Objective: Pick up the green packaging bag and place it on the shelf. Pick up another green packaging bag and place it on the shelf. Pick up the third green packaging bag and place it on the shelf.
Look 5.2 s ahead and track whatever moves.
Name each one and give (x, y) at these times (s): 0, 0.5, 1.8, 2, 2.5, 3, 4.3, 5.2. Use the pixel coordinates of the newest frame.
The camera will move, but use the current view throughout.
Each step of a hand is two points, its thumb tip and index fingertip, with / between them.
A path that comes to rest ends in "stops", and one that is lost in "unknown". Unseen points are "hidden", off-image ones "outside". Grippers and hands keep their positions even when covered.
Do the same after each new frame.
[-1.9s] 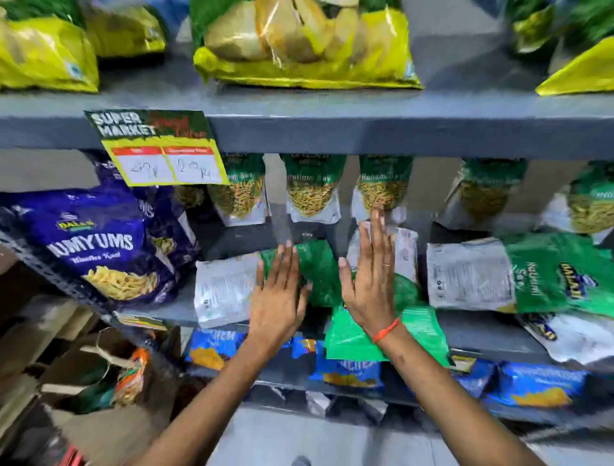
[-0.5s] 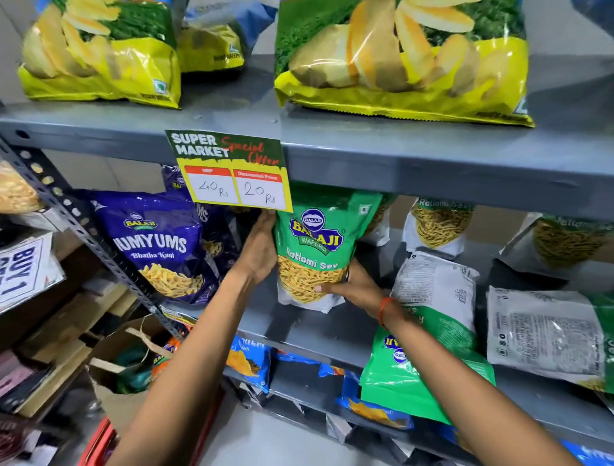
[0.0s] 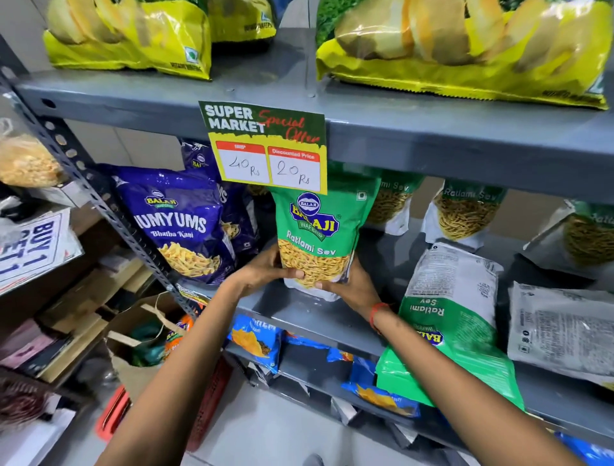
green Balaji Ratlami Sev bag: (318, 233) (298, 242) (282, 245) stops
green Balaji Ratlami Sev bag: (449, 322) (449, 322) (468, 265) (458, 245) (448, 241) (439, 265) (442, 270) (442, 270)
green Balaji Ratlami Sev bag: (574, 334) (574, 334) (574, 334) (574, 334) (574, 334) (574, 334) (585, 317) (581, 296)
left hand: (304, 280)/(299, 247) (288, 306)/(269, 307) (410, 258)/(409, 253) (405, 240)/(404, 243) (418, 288)/(407, 251) (422, 321)/(397, 283) (611, 367)/(599, 308) (589, 366)/(551, 315)
right hand: (314, 289)/(334, 254) (327, 306)/(336, 275) (503, 297)/(491, 278) (472, 288)/(478, 258) (444, 302)/(446, 270) (441, 334)/(445, 302) outside outside

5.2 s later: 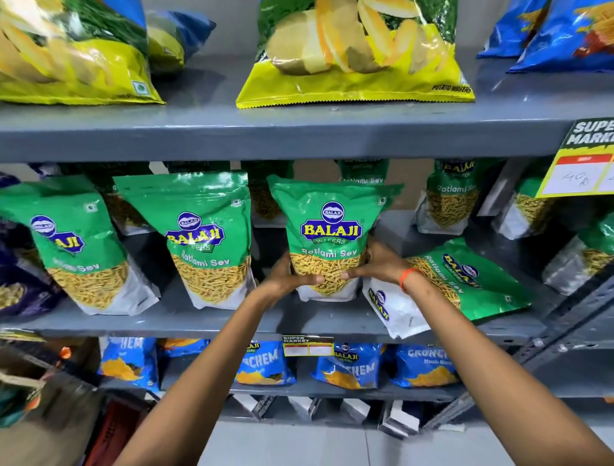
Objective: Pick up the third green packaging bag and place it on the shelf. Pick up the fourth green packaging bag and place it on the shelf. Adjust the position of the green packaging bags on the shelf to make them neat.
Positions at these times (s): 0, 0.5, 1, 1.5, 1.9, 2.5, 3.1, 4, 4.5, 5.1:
green Balaji Ratlami Sev bag: (329, 238) (333, 247) (328, 247) (328, 247) (328, 247) (328, 247) (328, 247) (328, 247) (328, 247) (338, 249)
green Balaji Ratlami Sev bag: (446, 288) (446, 288) (450, 283) (441, 281) (456, 240) (432, 225) (443, 237) (462, 245) stops
left hand: (325, 285)/(312, 257) (331, 290)/(303, 270) (429, 280)/(412, 289) (432, 259)/(414, 256) (446, 239)/(423, 249) (431, 277)/(412, 240) (455, 300)/(439, 265) (429, 284)/(397, 255) (311, 276)/(293, 278) (334, 302)/(313, 267)
right hand: (341, 280)/(348, 243) (357, 282)/(363, 250) (445, 280)/(457, 289) (445, 296)/(429, 307) (464, 275)/(474, 261) (456, 276)/(455, 245) (477, 284)/(473, 269) (497, 254)/(502, 236) (361, 267)/(369, 246) (345, 302)/(362, 269)

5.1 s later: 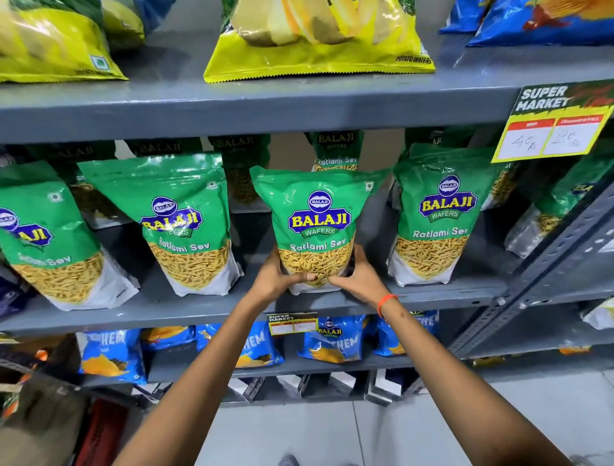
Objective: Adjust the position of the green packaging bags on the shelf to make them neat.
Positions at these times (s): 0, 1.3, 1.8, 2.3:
green Balaji Ratlami Sev bag: (53, 245) (53, 245) (53, 245) (78, 240)
green Balaji Ratlami Sev bag: (180, 228) (192, 227) (164, 226) (164, 226)
green Balaji Ratlami Sev bag: (318, 229) (339, 230) stops
left hand: (316, 278)/(294, 247) (189, 273)/(169, 245) (45, 246)/(26, 241) (76, 287)/(59, 263)
right hand: (326, 278)/(342, 246) (205, 272)/(231, 245) (95, 250)/(112, 224) (85, 299)/(105, 265)

